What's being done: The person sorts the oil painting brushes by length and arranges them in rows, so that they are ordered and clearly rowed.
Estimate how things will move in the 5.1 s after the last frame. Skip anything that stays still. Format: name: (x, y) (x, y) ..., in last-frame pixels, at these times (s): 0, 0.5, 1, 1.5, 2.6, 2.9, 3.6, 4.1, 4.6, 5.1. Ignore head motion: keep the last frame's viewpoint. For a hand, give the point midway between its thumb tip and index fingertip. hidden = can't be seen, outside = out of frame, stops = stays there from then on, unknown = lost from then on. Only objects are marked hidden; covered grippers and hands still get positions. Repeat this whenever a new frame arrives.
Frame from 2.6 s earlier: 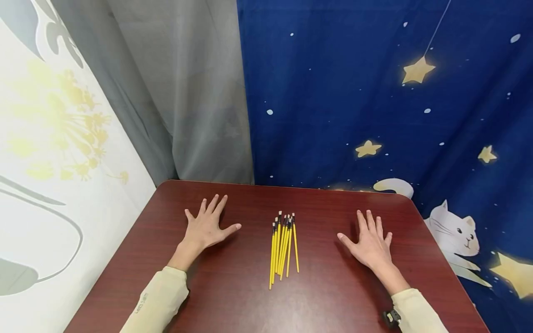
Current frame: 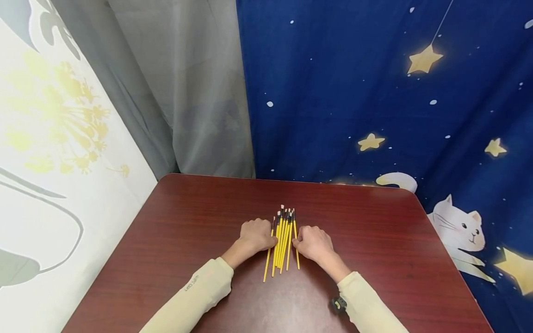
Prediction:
yellow paintbrush: (270, 249) (269, 248) (265, 245) (258, 226) (262, 202) stops
yellow paintbrush: (297, 239) (296, 239) (298, 238) (291, 223) (267, 200) stops
left hand: (266, 241) (266, 241) (262, 238) (254, 219) (256, 194) stops
right hand: (294, 244) (295, 246) (296, 245) (289, 229) (265, 206) stops

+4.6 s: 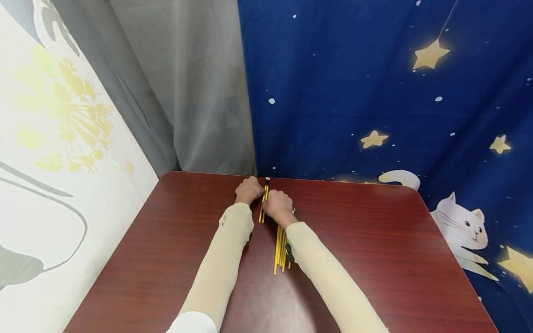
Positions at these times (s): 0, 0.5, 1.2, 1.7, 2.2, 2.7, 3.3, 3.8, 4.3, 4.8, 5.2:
left hand: (256, 193) (258, 191) (270, 198) (276, 218) (278, 228) (274, 229) (279, 234) (281, 232) stops
right hand: (264, 205) (265, 204) (281, 214) (290, 229) (289, 239) (290, 243) (294, 246) stops

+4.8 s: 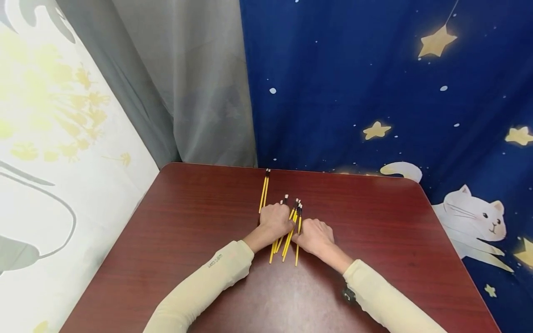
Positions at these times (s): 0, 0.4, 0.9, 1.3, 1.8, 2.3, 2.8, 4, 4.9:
yellow paintbrush: (299, 235) (300, 231) (298, 221) (291, 209) (280, 195) (276, 192) stops
yellow paintbrush: (286, 226) (287, 224) (280, 215) (276, 206) (270, 196) (269, 192) stops
left hand: (283, 224) (283, 222) (275, 212) (271, 204) (264, 193) (264, 188) (264, 188) (263, 188) (280, 187)
right hand: (296, 238) (298, 237) (295, 228) (287, 214) (278, 200) (275, 197) (273, 195) (272, 196) (288, 204)

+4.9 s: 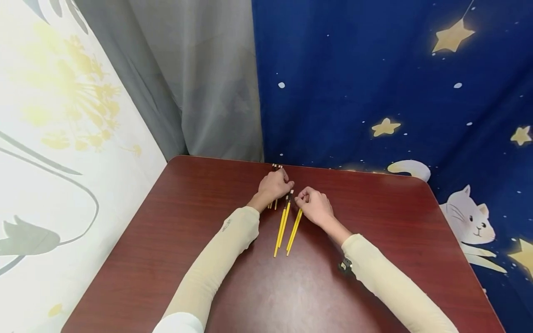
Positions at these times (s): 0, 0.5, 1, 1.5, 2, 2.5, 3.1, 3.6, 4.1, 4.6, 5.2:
yellow paintbrush: (296, 226) (296, 226) (297, 225) (298, 226) (300, 228) (300, 228) (302, 230) (303, 222) (294, 192) (288, 186) (286, 185)
yellow paintbrush: (295, 223) (295, 223) (296, 223) (297, 223) (297, 225) (297, 225) (297, 225) (294, 212) (283, 193) (280, 186) (282, 185)
left hand: (286, 183) (295, 203) (293, 216) (292, 218) (291, 218) (293, 220) (293, 220) (288, 208) (276, 189) (274, 181) (276, 178)
right hand: (294, 200) (298, 219) (295, 228) (297, 228) (301, 233) (301, 232) (301, 235) (299, 226) (290, 194) (285, 189) (285, 190)

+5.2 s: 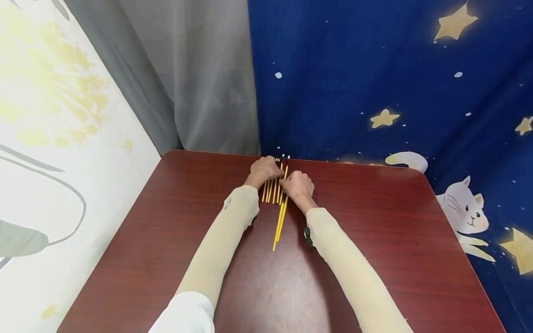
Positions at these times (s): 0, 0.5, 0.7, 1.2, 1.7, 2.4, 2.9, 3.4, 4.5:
left hand: (273, 173) (275, 173) (274, 174) (273, 174) (274, 174) (280, 187) (273, 207) (270, 216) (275, 224)
right hand: (282, 185) (282, 186) (282, 185) (282, 187) (285, 185) (290, 194) (288, 208) (284, 213) (286, 216)

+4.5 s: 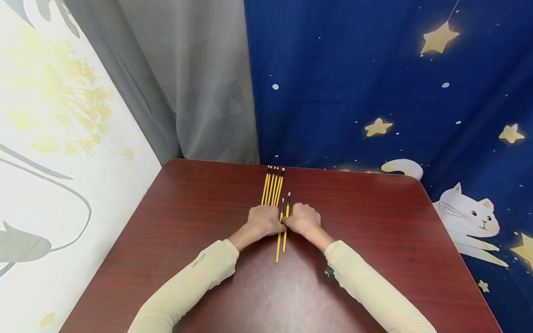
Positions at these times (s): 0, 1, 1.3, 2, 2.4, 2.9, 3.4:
yellow paintbrush: (280, 230) (262, 234) (254, 240) (254, 250) stops
yellow paintbrush: (286, 222) (277, 233) (267, 243) (264, 250) stops
left hand: (273, 229) (256, 233) (249, 240) (249, 248) (248, 248) (249, 249) (250, 244)
right hand: (284, 221) (274, 233) (265, 242) (261, 249) (262, 250) (262, 249) (263, 244)

